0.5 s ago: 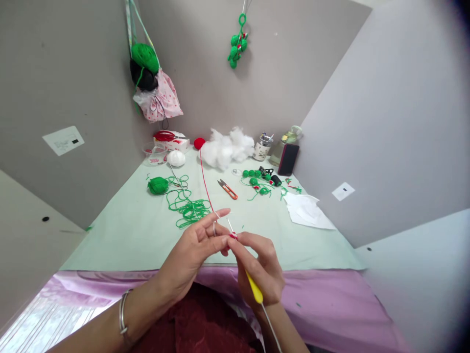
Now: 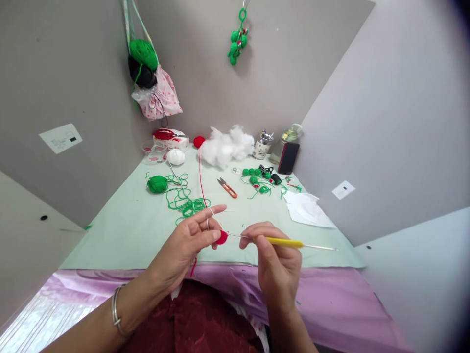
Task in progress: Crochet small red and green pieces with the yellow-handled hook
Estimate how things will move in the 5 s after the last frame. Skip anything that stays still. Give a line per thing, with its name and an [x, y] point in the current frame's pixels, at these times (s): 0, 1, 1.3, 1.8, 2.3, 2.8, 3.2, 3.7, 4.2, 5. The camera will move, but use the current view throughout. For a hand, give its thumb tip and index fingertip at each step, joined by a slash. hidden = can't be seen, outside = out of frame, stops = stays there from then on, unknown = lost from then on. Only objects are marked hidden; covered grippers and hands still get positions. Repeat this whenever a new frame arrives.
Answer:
yellow-handled crochet hook: [284, 242] [267, 239] [269, 231] [285, 247] [279, 240] [286, 251] [269, 292] [264, 284] [261, 286] [256, 283]
small red and white crochet piece: [222, 237] [229, 242] [228, 239] [226, 239] [231, 243] [229, 243] [227, 238] stops
left hand: [227, 228]/[224, 204] [233, 234]/[234, 216] [231, 236]/[231, 210] [229, 233]/[231, 212] [232, 241]/[235, 220] [228, 232]/[232, 214] [229, 230]/[233, 217] [236, 237]/[238, 218] [225, 226]/[233, 215] [222, 217]/[217, 208]
right hand: [257, 237]/[247, 239] [243, 231]/[235, 231] [249, 227]/[239, 229] [254, 238]/[242, 240] [258, 238]/[246, 240] [252, 242]/[239, 245] [240, 255]/[229, 245] [238, 250]/[230, 241] [237, 253]/[231, 243] [237, 249]/[229, 239]

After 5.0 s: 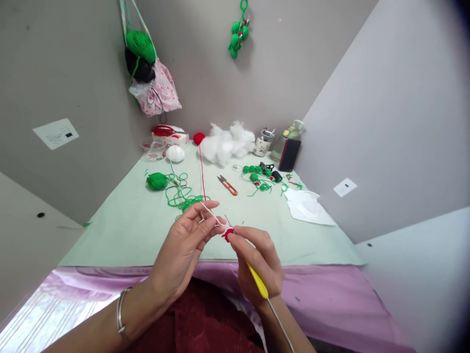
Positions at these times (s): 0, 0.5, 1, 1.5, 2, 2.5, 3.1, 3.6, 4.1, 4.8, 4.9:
yellow-handled crochet hook: [258, 280] [251, 288] [241, 285] [252, 279] [260, 281] [282, 234] [257, 260] [269, 227] [282, 245] [282, 239] [281, 239]
left hand: [222, 214]/[217, 205] [230, 226]/[228, 207] [232, 236]/[236, 209] [232, 232]/[233, 206] [232, 233]/[232, 208] [226, 231]/[224, 204] [228, 225]/[230, 210] [229, 232]/[229, 209] [228, 230]/[229, 212] [221, 215]/[240, 211] [227, 218]/[239, 210]
right hand: [237, 247]/[230, 237] [232, 252]/[227, 242] [229, 253]/[220, 245] [231, 247]/[229, 235] [234, 248]/[230, 243] [259, 230]/[249, 234] [235, 237]/[226, 228] [247, 222]/[238, 224] [252, 236]/[239, 238] [256, 233]/[245, 236] [256, 234]/[245, 236]

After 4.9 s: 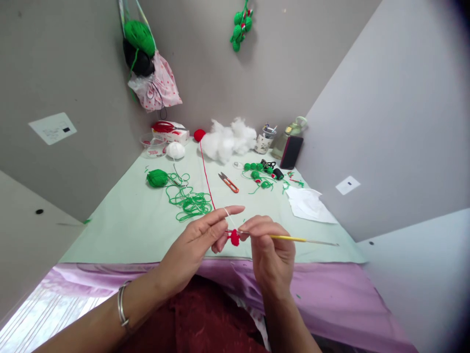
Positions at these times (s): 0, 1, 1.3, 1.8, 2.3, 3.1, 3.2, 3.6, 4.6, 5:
yellow-handled crochet hook: [286, 238] [254, 283] [284, 253] [249, 271] [276, 229] [278, 271] [279, 273] [290, 245] [250, 287] [253, 283]
small red and white crochet piece: [235, 237] [230, 230] [221, 229] [223, 233] [231, 233] [223, 231] [223, 232] [225, 233] [229, 235] [230, 231]
left hand: [230, 217]/[241, 208] [230, 230]/[232, 213] [227, 222]/[229, 206] [233, 225]/[233, 206] [236, 233]/[234, 209] [232, 230]/[230, 208] [233, 230]/[231, 207] [230, 224]/[233, 207] [232, 221]/[235, 205] [231, 224]/[230, 204]
right hand: [260, 234]/[249, 236] [235, 245]/[224, 235] [249, 237]/[239, 232] [233, 239]/[225, 229] [249, 224]/[240, 224] [245, 248]/[233, 241] [246, 249]/[234, 241] [258, 236]/[245, 233] [234, 251]/[226, 238] [232, 251]/[229, 237]

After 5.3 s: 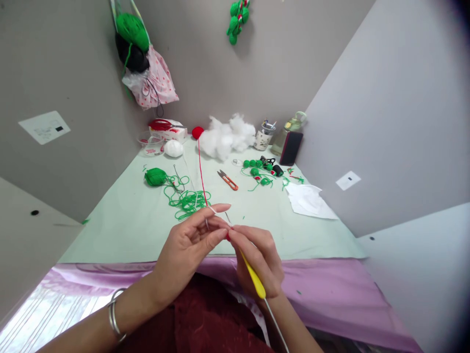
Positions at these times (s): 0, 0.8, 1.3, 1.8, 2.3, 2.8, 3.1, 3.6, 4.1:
yellow-handled crochet hook: [256, 279] [284, 248] [281, 232] [242, 274] [268, 230] [275, 222] [277, 252] [282, 236] [282, 232]
small red and white crochet piece: [228, 235] [224, 232] [222, 230] [225, 231] [229, 231] [222, 233] [222, 232] [219, 226] [216, 225]
left hand: [231, 226]/[231, 207] [228, 223]/[228, 202] [224, 223]/[226, 205] [230, 224]/[231, 206] [231, 229]/[231, 208] [225, 224]/[230, 209] [225, 225]/[228, 208] [226, 221]/[228, 205] [224, 220]/[229, 209]
right hand: [230, 249]/[232, 234] [253, 237]/[244, 234] [256, 229]/[247, 230] [233, 238]/[222, 229] [240, 224]/[232, 222] [253, 224]/[243, 227] [245, 240]/[232, 237] [249, 227]/[239, 225] [247, 225]/[238, 222]

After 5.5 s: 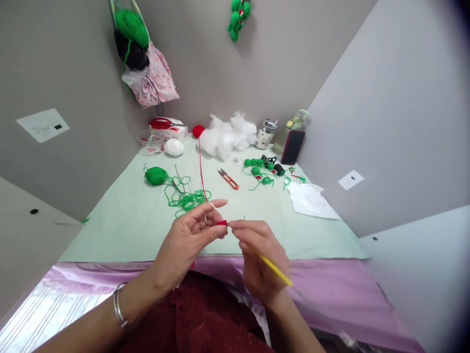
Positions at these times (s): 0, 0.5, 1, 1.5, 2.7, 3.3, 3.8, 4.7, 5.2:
yellow-handled crochet hook: [276, 270] [271, 228] [273, 225] [276, 219] [266, 234] [279, 246] [275, 227] [284, 231] [283, 234]
right hand: [241, 242]/[228, 233] [246, 222]/[236, 223] [247, 221]/[236, 221] [256, 219]/[244, 222] [241, 222]/[232, 222] [245, 233]/[233, 228] [250, 222]/[239, 222] [258, 226]/[245, 229] [256, 226]/[243, 229]

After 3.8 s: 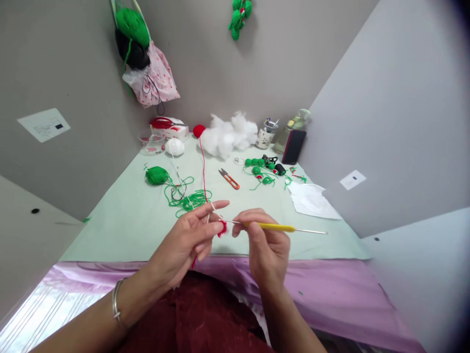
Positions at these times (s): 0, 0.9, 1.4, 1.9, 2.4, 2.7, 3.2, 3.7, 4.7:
yellow-handled crochet hook: [277, 227] [286, 232] [285, 235] [275, 225] [281, 249] [285, 241] [275, 241] [275, 217] [270, 235]
left hand: [228, 220]/[228, 202] [231, 221]/[226, 201] [231, 226]/[225, 200] [233, 231]/[223, 198] [232, 226]/[223, 198] [228, 221]/[227, 204] [228, 217]/[229, 205] [233, 221]/[232, 206] [234, 223]/[231, 203]
right hand: [252, 223]/[240, 223] [260, 226]/[246, 230] [257, 227]/[244, 229] [253, 221]/[243, 223] [246, 237]/[232, 231] [249, 231]/[236, 228] [244, 227]/[234, 221] [257, 217]/[244, 220] [238, 227]/[228, 221]

